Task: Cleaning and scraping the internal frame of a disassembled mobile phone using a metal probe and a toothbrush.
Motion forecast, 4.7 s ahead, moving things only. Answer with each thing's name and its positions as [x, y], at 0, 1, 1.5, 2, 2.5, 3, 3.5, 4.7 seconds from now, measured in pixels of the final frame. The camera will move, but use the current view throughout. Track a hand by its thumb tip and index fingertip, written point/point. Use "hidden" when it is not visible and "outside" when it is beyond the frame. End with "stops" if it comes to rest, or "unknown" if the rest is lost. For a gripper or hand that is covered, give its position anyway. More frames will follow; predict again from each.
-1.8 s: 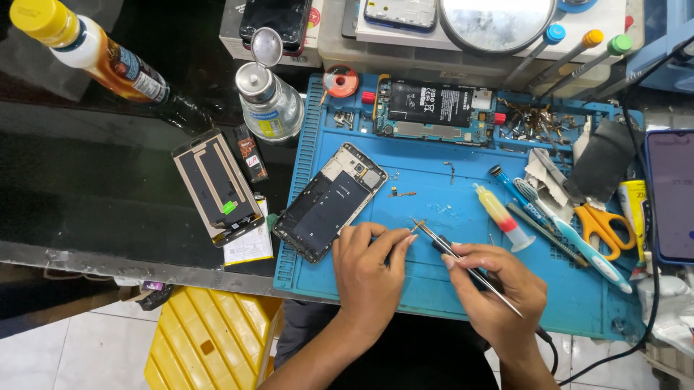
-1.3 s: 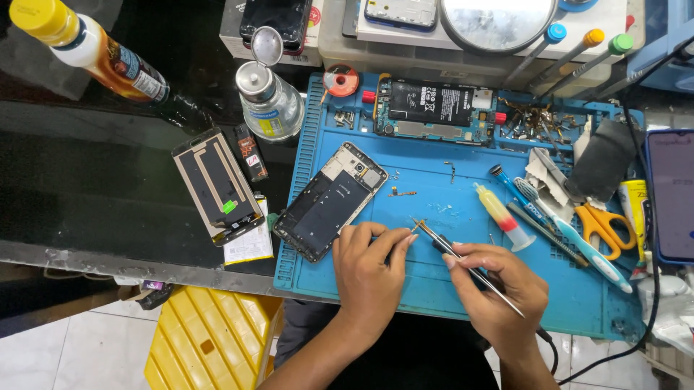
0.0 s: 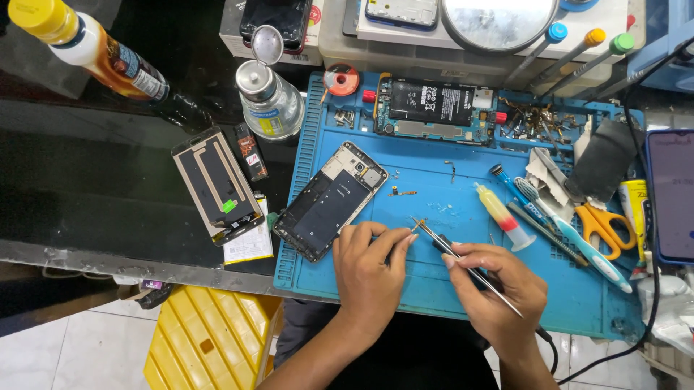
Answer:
metal tweezers: [473, 271] [472, 271] [475, 274] [458, 281] [456, 281] [455, 280] [455, 279] [473, 272]
small orange flex cable: [419, 223] [419, 224] [413, 235] [401, 241] stops
left hand: [410, 236]/[410, 231] [411, 236]/[410, 231] [404, 249]/[402, 245] [394, 258]/[388, 246] stops
right hand: [445, 262]/[459, 262] [444, 263]/[459, 261] [451, 266]/[467, 272] [429, 277]/[445, 277] [427, 276]/[442, 276] [427, 275]/[439, 273] [427, 275]/[441, 276] [446, 266]/[461, 266]

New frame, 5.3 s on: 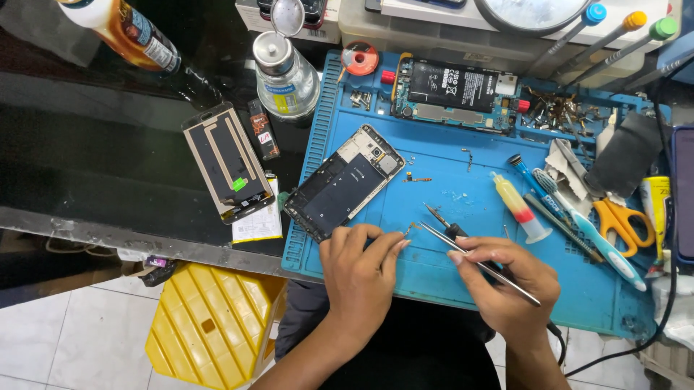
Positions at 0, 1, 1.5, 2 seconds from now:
metal tweezers: [481, 264] [475, 267] [547, 282] [531, 263]
left hand: [403, 240]/[403, 236] [402, 241]/[402, 237] [398, 250]/[393, 234] [334, 236]/[332, 222]
right hand: [451, 259]/[467, 258] [446, 263]/[461, 261] [535, 290]/[539, 261] [560, 294]/[523, 270]

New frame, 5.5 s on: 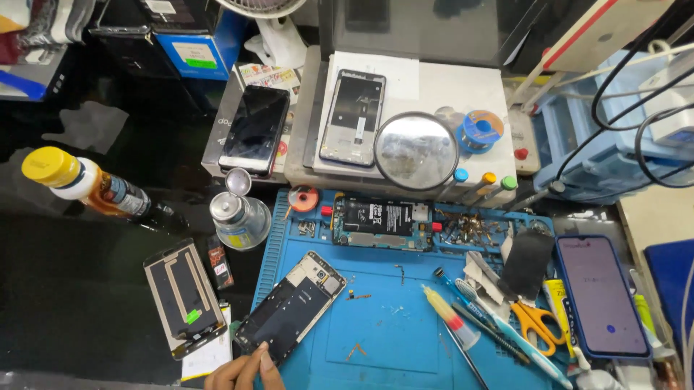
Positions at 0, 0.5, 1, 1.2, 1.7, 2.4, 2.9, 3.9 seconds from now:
teal and white toothbrush: [514, 336] [514, 336] [514, 336] [472, 309] [471, 313] [228, 240] [235, 238] [240, 240]
left hand: [267, 353]/[261, 345] [266, 347]/[266, 343] [243, 363]/[245, 355] [236, 372]/[238, 365] [197, 354]/[193, 338] [202, 342]/[189, 327] stops

